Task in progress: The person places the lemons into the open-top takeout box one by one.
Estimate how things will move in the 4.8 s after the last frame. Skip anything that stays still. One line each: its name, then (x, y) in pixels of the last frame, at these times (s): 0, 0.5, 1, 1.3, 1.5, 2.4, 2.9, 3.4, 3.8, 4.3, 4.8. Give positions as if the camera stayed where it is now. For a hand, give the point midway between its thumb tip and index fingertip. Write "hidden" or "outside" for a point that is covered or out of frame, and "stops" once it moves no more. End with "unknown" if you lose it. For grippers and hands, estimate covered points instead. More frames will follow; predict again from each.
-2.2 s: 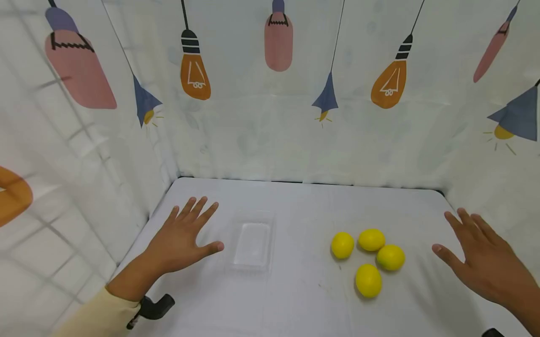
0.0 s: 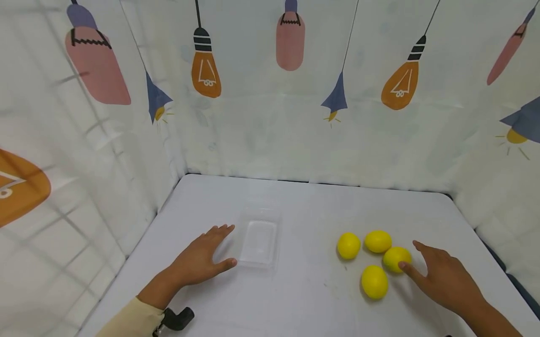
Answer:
yellow lemon: (397, 260) (397, 260) (397, 259) (397, 259) (397, 258) (397, 258) (397, 260) (402, 254) (398, 246) (380, 236) (363, 231)
right hand: (403, 257) (399, 260) (393, 260) (394, 261) (394, 262) (392, 261) (391, 263) (394, 258) (390, 249) (374, 240) (356, 233)

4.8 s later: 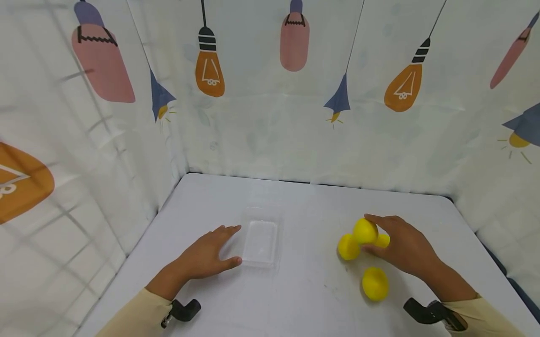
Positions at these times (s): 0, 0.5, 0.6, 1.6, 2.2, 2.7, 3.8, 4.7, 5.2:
yellow lemon: (365, 232) (347, 231) (344, 231) (305, 235) (290, 236) (276, 238) (255, 243) (251, 247) (251, 247)
right hand: (358, 234) (339, 233) (336, 233) (296, 238) (279, 239) (265, 241) (244, 245) (238, 248) (246, 243)

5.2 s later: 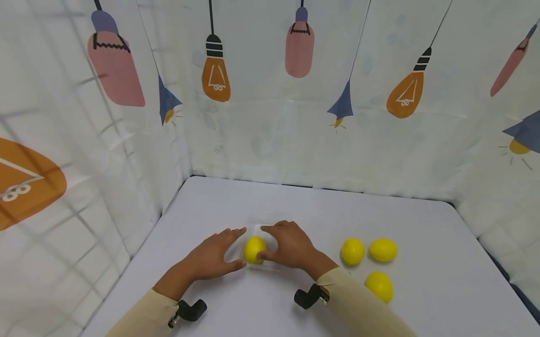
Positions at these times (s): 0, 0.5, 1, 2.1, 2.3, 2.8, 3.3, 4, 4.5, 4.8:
right hand: (250, 245) (266, 244) (284, 246) (328, 253) (333, 254) (348, 261) (362, 267) (369, 283) (368, 291) (367, 292)

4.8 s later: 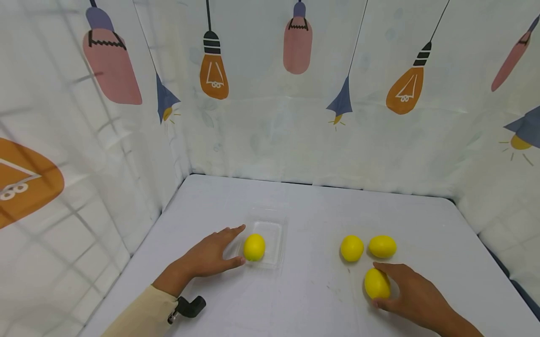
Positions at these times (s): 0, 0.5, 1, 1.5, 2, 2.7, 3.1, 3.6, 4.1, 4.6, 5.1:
yellow lemon: (377, 285) (376, 279) (366, 266) (352, 254) (339, 246) (327, 243) (318, 242) (308, 241) (301, 242) (294, 241) (284, 240)
right hand: (367, 290) (366, 283) (357, 267) (342, 254) (330, 248) (315, 245) (307, 244) (297, 243) (289, 243) (281, 243) (271, 241)

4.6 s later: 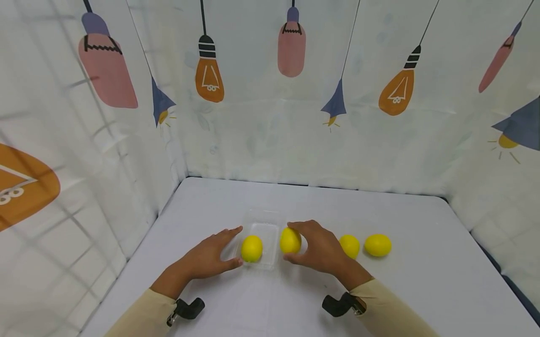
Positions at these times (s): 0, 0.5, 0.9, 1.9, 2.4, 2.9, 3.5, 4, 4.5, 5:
yellow lemon: (290, 242) (281, 240) (273, 242) (269, 245) stops
right hand: (278, 244) (268, 242) (261, 244) (257, 245) (259, 249) (260, 248) (265, 244) (284, 242) (304, 239) (322, 240)

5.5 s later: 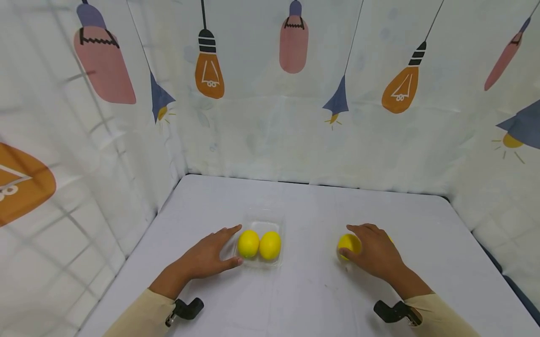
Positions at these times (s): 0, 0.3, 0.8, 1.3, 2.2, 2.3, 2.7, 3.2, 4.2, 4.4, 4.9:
yellow lemon: (348, 247) (349, 246) (348, 246) (346, 247) (338, 241) (336, 240) (325, 232) (317, 227) (298, 220) (294, 218) (283, 217)
right hand: (338, 242) (342, 246) (341, 248) (338, 247) (330, 242) (327, 240) (317, 234) (307, 228) (289, 221) (285, 219) (273, 218)

